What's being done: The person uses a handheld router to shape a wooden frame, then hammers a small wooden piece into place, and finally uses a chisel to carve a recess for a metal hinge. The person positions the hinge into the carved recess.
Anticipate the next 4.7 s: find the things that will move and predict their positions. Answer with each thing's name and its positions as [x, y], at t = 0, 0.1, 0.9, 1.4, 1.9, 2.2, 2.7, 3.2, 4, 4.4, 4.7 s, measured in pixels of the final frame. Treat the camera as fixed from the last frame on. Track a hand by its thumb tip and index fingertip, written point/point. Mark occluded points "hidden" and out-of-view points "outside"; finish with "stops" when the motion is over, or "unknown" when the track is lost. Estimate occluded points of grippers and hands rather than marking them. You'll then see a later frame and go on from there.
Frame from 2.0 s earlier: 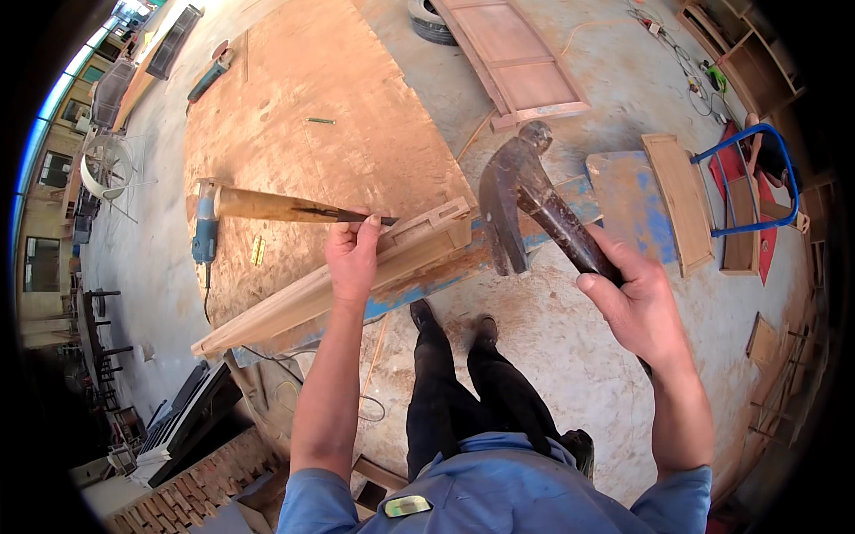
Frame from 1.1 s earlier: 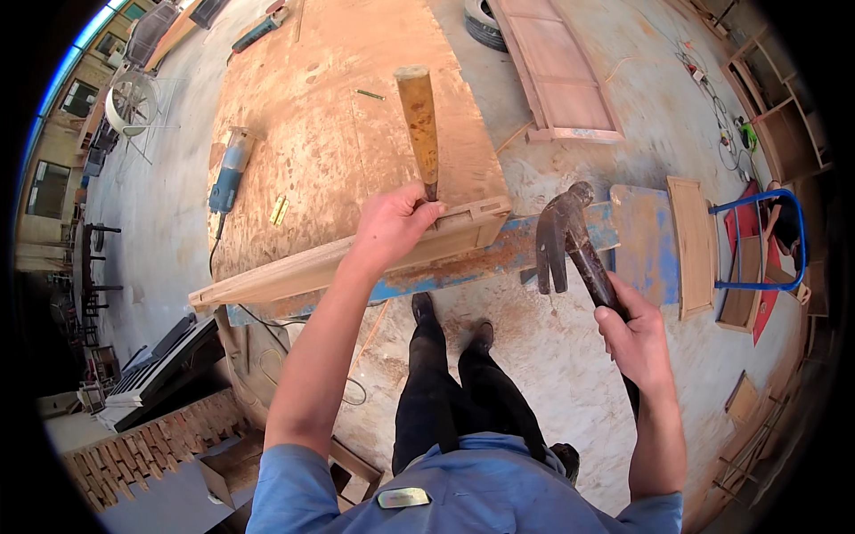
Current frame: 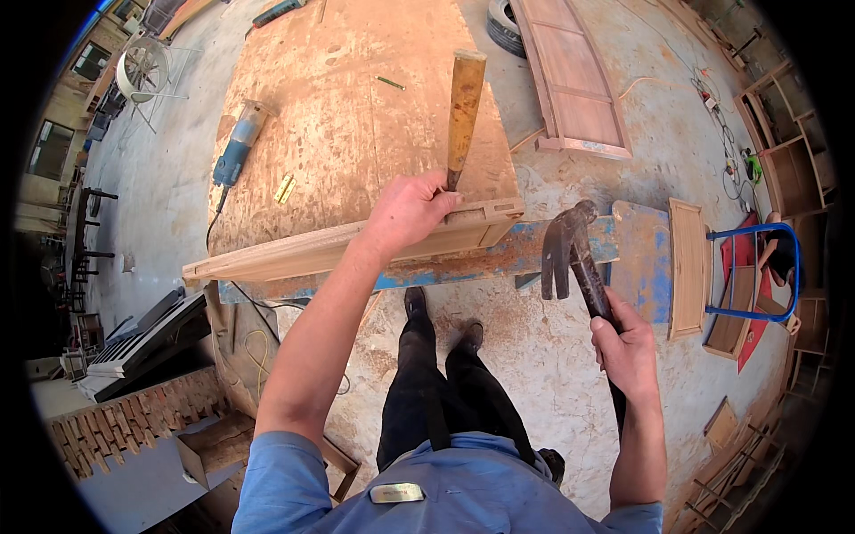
claw hammer with dark handle: [592, 287] [590, 287] [591, 287] [624, 211] [584, 128] [560, 156] [591, 92] [578, 162] [468, 158] [461, 119] [588, 179]
wood-handled chisel: [461, 131] [462, 131] [465, 132] [462, 144] [450, 186] [443, 161] [436, 168] [352, 179] [322, 216] [330, 191] [336, 201]
left hand: [459, 199]/[443, 200] [457, 200]/[443, 200] [458, 202]/[442, 201] [456, 208]/[436, 205] [449, 213]/[433, 208] [451, 215]/[433, 213] [442, 217]/[433, 210] [417, 201]/[419, 202] [380, 213]/[377, 210] [405, 208]/[407, 206] [406, 214]/[407, 213]
right hand: [591, 324]/[595, 290] [590, 323]/[594, 290] [590, 323]/[595, 289] [623, 264]/[634, 218] [602, 211]/[618, 142] [591, 230]/[608, 149] [594, 229]/[617, 141] [583, 203]/[601, 202] [443, 162]/[455, 154] [463, 138]/[480, 134] [555, 205]/[565, 202]

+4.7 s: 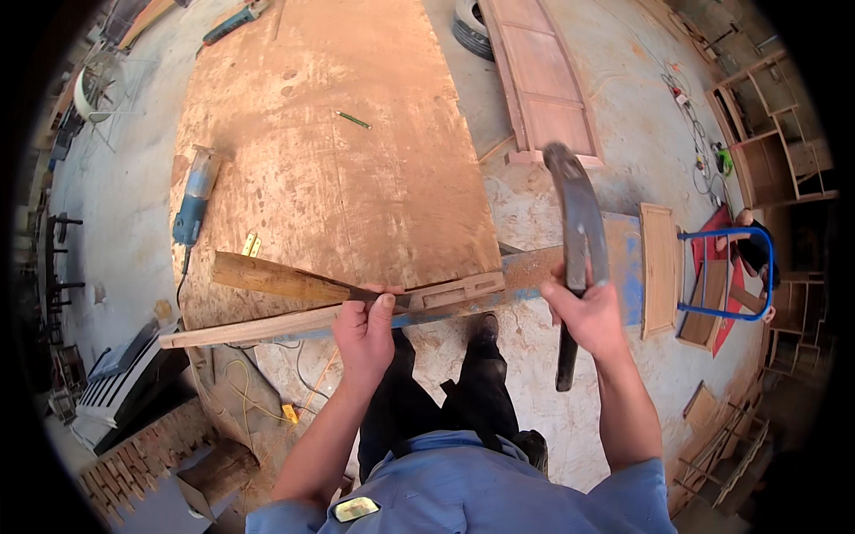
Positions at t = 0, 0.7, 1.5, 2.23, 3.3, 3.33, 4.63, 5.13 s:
claw hammer with dark handle: [576, 256] [580, 335] [591, 308] [591, 288] [568, 254] [567, 249] [563, 220] [461, 180]
wood-handled chisel: [310, 286] [320, 319] [319, 333] [321, 334] [327, 327] [328, 326] [355, 311] [358, 319]
left hand: [385, 295]/[386, 292] [391, 303]/[386, 300] [387, 307]/[381, 307] [390, 307]/[383, 308] [396, 305]/[385, 303] [395, 307]/[385, 304] [407, 301]/[398, 299] [407, 305]/[399, 306]
right hand: [540, 285]/[550, 279] [572, 358]/[582, 347] [589, 330]/[589, 317] [587, 307]/[587, 295] [584, 279]/[577, 258] [586, 277]/[577, 251] [590, 256]/[561, 203] [475, 194]/[480, 177]

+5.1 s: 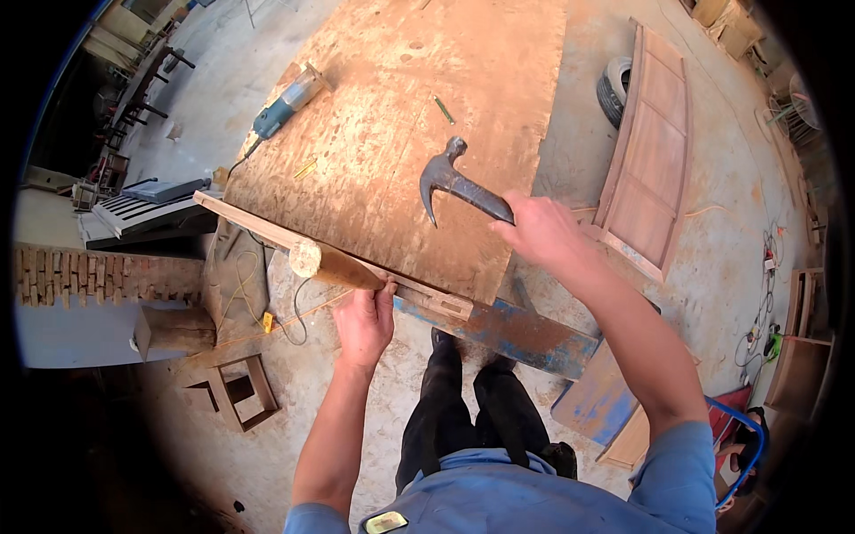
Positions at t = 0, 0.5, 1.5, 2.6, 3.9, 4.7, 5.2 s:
wood-handled chisel: [342, 268] [293, 238] [442, 395] [400, 370] [399, 367] [388, 342] [395, 358]
left hand: [388, 283]/[381, 279] [367, 260]/[368, 257] [385, 279]/[394, 243] [382, 284]/[394, 257] [406, 305]/[396, 260] stops
right hand: [499, 224]/[514, 213] [466, 210]/[481, 198] [408, 445]/[438, 419] [368, 403]/[396, 394] [378, 406]/[402, 388] [358, 375]/[385, 362] [371, 391]/[399, 375]

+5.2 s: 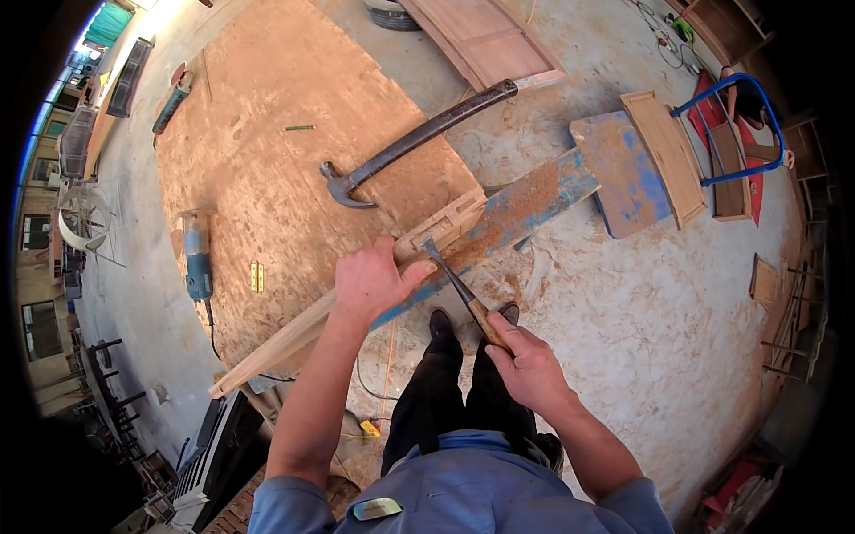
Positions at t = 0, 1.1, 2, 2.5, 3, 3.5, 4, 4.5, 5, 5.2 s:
wood-handled chisel: [473, 303] [478, 295] [486, 285] [474, 292] [481, 295] [486, 286] [492, 293] [484, 284] [490, 291] [491, 291]
right hand: [488, 349]/[491, 311] [492, 340]/[494, 307] [496, 333]/[499, 300] [485, 335]/[489, 299] [494, 339]/[497, 305] [497, 334]/[501, 301] [507, 336]/[509, 304] [499, 322]/[501, 291] [504, 335]/[507, 304] [508, 337]/[510, 307]

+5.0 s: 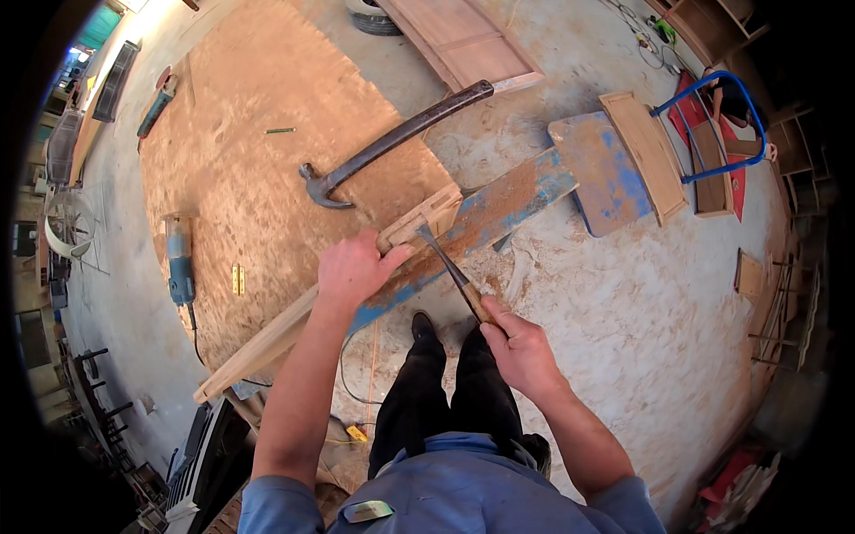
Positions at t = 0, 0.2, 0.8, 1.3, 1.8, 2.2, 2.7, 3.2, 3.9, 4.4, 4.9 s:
wood-handled chisel: [466, 287] [468, 287] [467, 284] [457, 280] [464, 285] [452, 286] [448, 288] [463, 283] [467, 276] [461, 288] [449, 294]
right hand: [483, 330]/[484, 299] [486, 332]/[487, 302] [484, 322]/[485, 293] [470, 322]/[476, 292] [482, 326]/[484, 296] [465, 326]/[469, 303] [463, 329]/[465, 298] [483, 330]/[484, 302] [484, 316]/[486, 291] [481, 333]/[481, 304] [466, 332]/[467, 302]

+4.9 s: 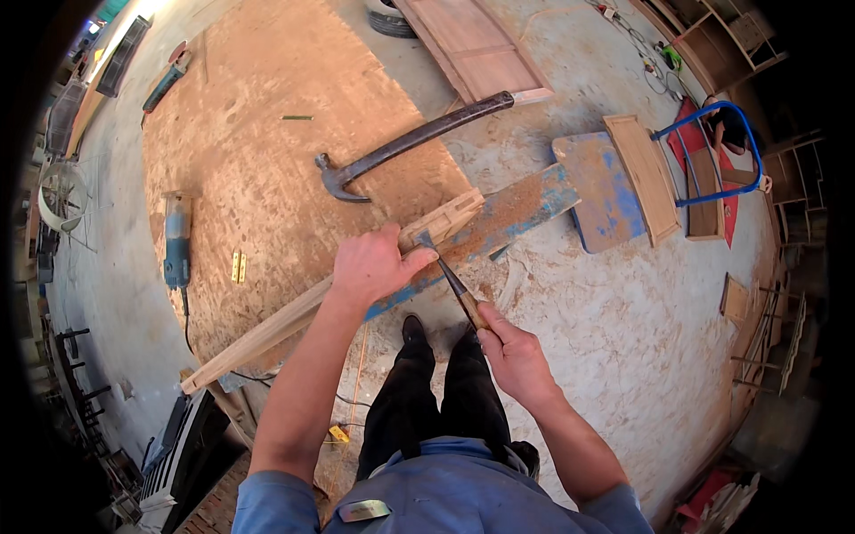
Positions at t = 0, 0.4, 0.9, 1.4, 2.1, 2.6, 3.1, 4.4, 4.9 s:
wood-handled chisel: [464, 295] [463, 298] [449, 301] [464, 290] [505, 158] [500, 155] [488, 160] [461, 177] [461, 175]
small brass hinge: [239, 267] [239, 267] [239, 267] [239, 267] [239, 267] [248, 261] [217, 252] [434, 247] [433, 242]
left hand: [433, 255]/[389, 246] [433, 256]/[388, 247] [423, 252]/[388, 244] [427, 257]/[393, 243] [284, 224]/[282, 215] [249, 270]/[244, 271] [227, 258]/[227, 263] [432, 259]/[442, 259] [435, 246]/[452, 251]
right hand: [479, 333]/[480, 304] [479, 338]/[481, 307] [457, 336]/[462, 307] [479, 331]/[485, 301] [485, 199]/[489, 190] [482, 193]/[490, 187] [476, 199]/[485, 197] [475, 221]/[470, 199] [475, 219]/[469, 200]

